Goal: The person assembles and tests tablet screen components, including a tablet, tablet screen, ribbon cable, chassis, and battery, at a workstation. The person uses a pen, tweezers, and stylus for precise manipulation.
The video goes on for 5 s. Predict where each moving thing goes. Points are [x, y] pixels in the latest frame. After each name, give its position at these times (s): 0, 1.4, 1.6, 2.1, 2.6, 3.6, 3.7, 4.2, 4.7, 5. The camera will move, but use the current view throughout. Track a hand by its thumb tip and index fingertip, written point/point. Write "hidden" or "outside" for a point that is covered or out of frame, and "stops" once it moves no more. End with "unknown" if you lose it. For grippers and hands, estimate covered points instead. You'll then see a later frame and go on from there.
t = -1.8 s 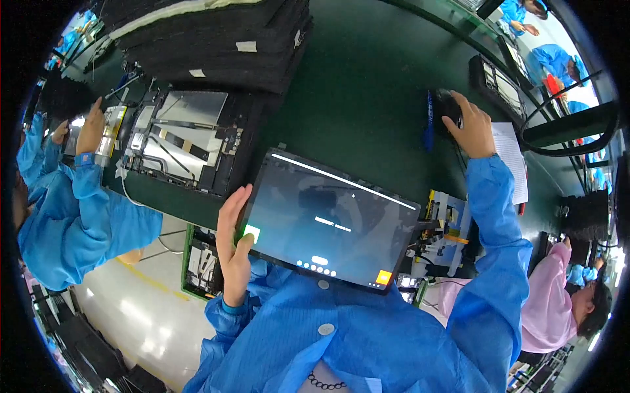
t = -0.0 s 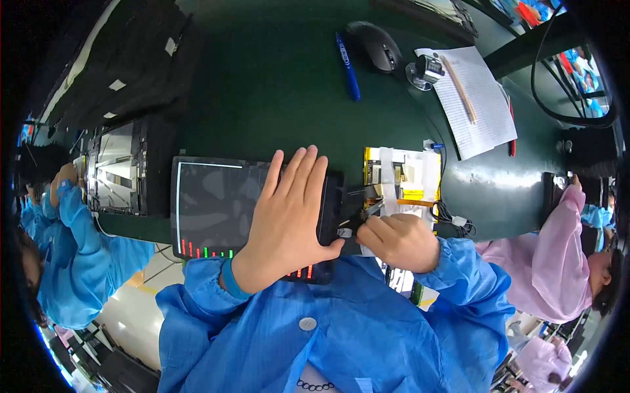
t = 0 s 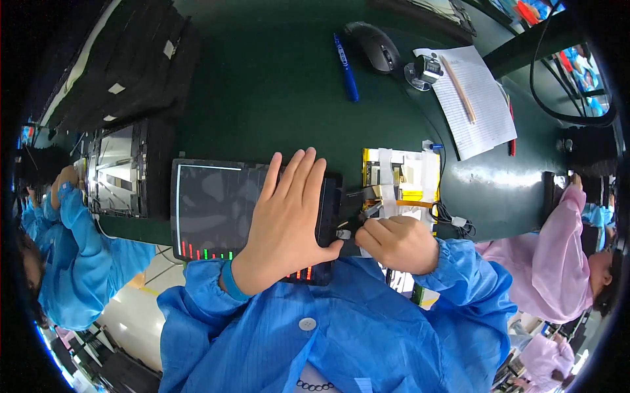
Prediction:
black USB adapter cable: [364, 218] [484, 197] [467, 148] stops
white USB cable: hidden hidden hidden [442, 262] [506, 280] [354, 246] [351, 248] [342, 248] [343, 245] [344, 237]
left hand: [331, 239]/[323, 160] [334, 235]/[313, 148] [261, 215]/[217, 143] [228, 284]/[241, 268] [180, 260]/[171, 221] [166, 219]/[160, 179] [165, 218]/[159, 178] [177, 229]/[161, 177] [204, 219]/[165, 168] [328, 253]/[325, 166]
right hand: [370, 240]/[372, 236] [517, 159]/[507, 160] [497, 219]/[479, 227] [469, 262]/[470, 256] [547, 289]/[546, 286] [367, 255]/[368, 245] [368, 258]/[367, 245] [356, 254]/[361, 247] [357, 250]/[363, 248] [354, 246]/[365, 241]

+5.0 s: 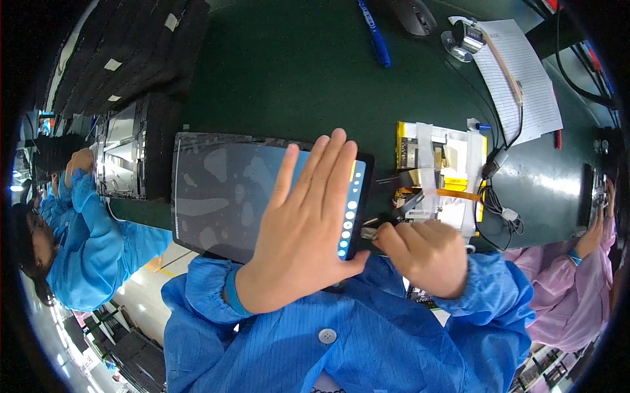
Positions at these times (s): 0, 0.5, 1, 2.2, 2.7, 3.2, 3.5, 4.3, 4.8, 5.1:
tablet screen assembly: [268, 206] [258, 203] [258, 205] [253, 201] stops
taped battery and circuit board: [440, 177] [440, 177] [440, 177] [440, 177] [440, 177] [440, 177] [440, 177] [436, 191] [437, 180] [441, 182]
white USB cable: [370, 233] [383, 270] [364, 241] [360, 243] [370, 251] [458, 278] hidden hidden hidden hidden
left hand: [350, 250]/[350, 143] [334, 254]/[339, 155] [196, 202]/[161, 157] [349, 249]/[335, 142] [339, 251]/[333, 153] [269, 302]/[275, 274] [307, 313]/[313, 291] [397, 214]/[420, 180] [410, 182]/[415, 173] [394, 152]/[416, 135]
right hand: [382, 244]/[395, 240] [403, 280]/[406, 273] [366, 254]/[375, 246] [362, 254]/[380, 252] [376, 270]/[391, 263] [504, 276]/[489, 270] [474, 273]/[470, 266] [445, 173]/[435, 164] [435, 213]/[423, 191] [432, 212]/[420, 190]

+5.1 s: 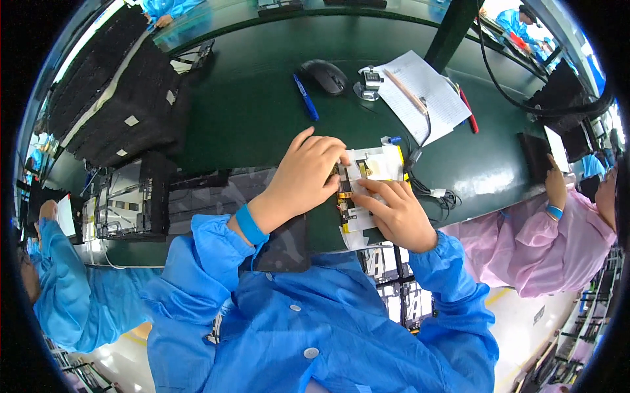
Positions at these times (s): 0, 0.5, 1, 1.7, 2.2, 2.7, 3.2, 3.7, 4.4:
tablet screen assembly: [236, 201] [229, 217] [209, 217] [242, 220] [245, 215] [249, 217] [246, 215] [246, 210] [247, 147]
blue pen: [305, 97] [305, 97] [305, 97] [314, 99] [327, 147] [336, 280] [338, 285] [435, 265] [343, 110]
left hand: [332, 176]/[344, 159] [269, 277]/[267, 225] [174, 253]/[169, 221] [255, 146]/[274, 129] [289, 283]/[276, 201] [288, 290]/[279, 207] [292, 289]/[277, 209] [270, 283]/[268, 210] [283, 199]/[265, 136]
right hand: [376, 215]/[358, 198] [325, 257]/[312, 226] [377, 195]/[414, 142] [321, 104]/[310, 88] [331, 147]/[307, 116] [310, 270]/[322, 267] [306, 267]/[320, 270] [422, 250]/[426, 233] [334, 113]/[343, 93]

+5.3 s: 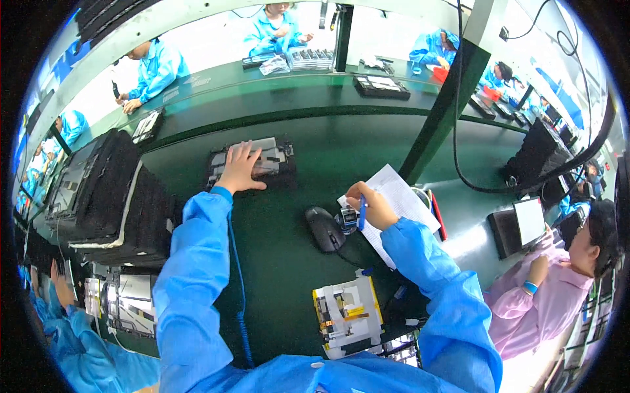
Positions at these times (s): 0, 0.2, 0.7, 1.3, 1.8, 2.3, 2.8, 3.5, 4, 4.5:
tablet screen assembly: [250, 163] [243, 159] [180, 200] stops
tablet screen assembly: [133, 303] [133, 303] [133, 303] [138, 307] [216, 326] [224, 335] [233, 332] [228, 340] [210, 323] [256, 373]
blue pen: [362, 211] [348, 222] [329, 227] [308, 233] stops
left hand: [263, 187]/[259, 147] [263, 197]/[253, 165] [134, 328]/[122, 318] [104, 317]/[96, 306] [179, 356]/[167, 332] [203, 348]/[185, 329] [201, 332]/[181, 310] [167, 313]/[179, 301] [122, 300]/[119, 276] outside
right hand: [346, 201]/[350, 194] [331, 206]/[333, 194] [287, 246]/[260, 238] [181, 313]/[173, 294] [299, 325]/[293, 302] [278, 338]/[262, 303] [307, 326]/[302, 323] [305, 330]/[290, 314] [310, 361]/[284, 348] [331, 319]/[319, 314]

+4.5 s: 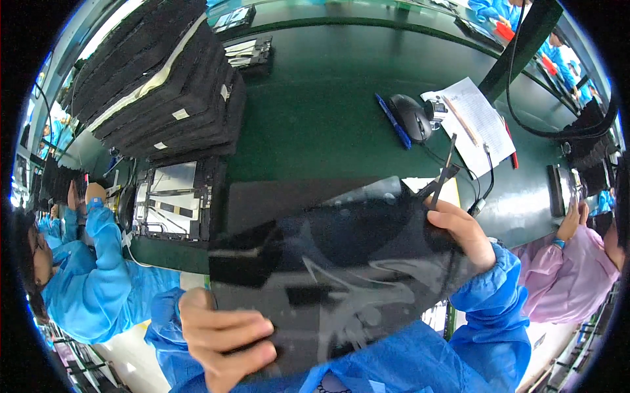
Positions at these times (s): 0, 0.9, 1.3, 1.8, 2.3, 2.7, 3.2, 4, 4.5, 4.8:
tablet screen assembly: [335, 275] [302, 232] stops
left hand: [246, 375]/[252, 363] [384, 206]/[386, 184] [397, 210]/[396, 206] [403, 212]/[393, 214] [390, 213]/[383, 215] [392, 213]/[383, 213] [405, 223]/[415, 208] [415, 242]/[419, 231] [405, 225]/[408, 218] [395, 224]/[398, 218]
right hand: [427, 213]/[409, 208] [438, 221]/[439, 205] [424, 226]/[430, 218] [413, 221]/[422, 203] [423, 223]/[425, 206] [419, 236]/[407, 218] [414, 225]/[422, 221] [426, 232]/[420, 220] [417, 225]/[417, 211] [427, 230]/[426, 224]

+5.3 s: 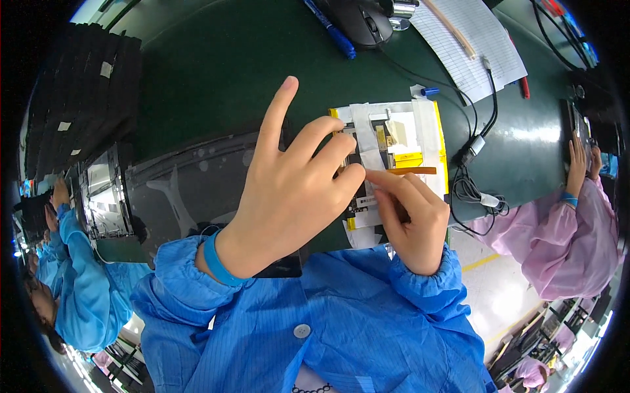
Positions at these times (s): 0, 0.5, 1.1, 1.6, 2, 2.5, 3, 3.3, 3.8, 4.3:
tablet screen assembly: [215, 201] [215, 201] [215, 201] [215, 201] [215, 201] [215, 201] [209, 207] [207, 213] [207, 213] [207, 205]
taped battery and circuit board: [391, 159] [391, 159] [391, 159] [391, 159] [391, 159] [391, 159] [386, 158] [404, 154] [405, 147] [380, 169]
left hand: [337, 182]/[340, 175] [338, 182]/[339, 172] [336, 178]/[336, 171] [336, 178]/[337, 169] [336, 176]/[337, 168] [341, 179]/[343, 166] [134, 249]/[117, 227] [153, 257]/[139, 244] [171, 258]/[147, 244] [214, 255]/[147, 238]
right hand: [378, 193]/[375, 178] [379, 193]/[374, 178] [377, 199]/[366, 178] [380, 197]/[371, 176] [377, 202]/[366, 175] [378, 198]/[366, 173] [403, 134]/[394, 117] [420, 129]/[410, 111] [417, 125]/[406, 107] [411, 214]/[407, 181]

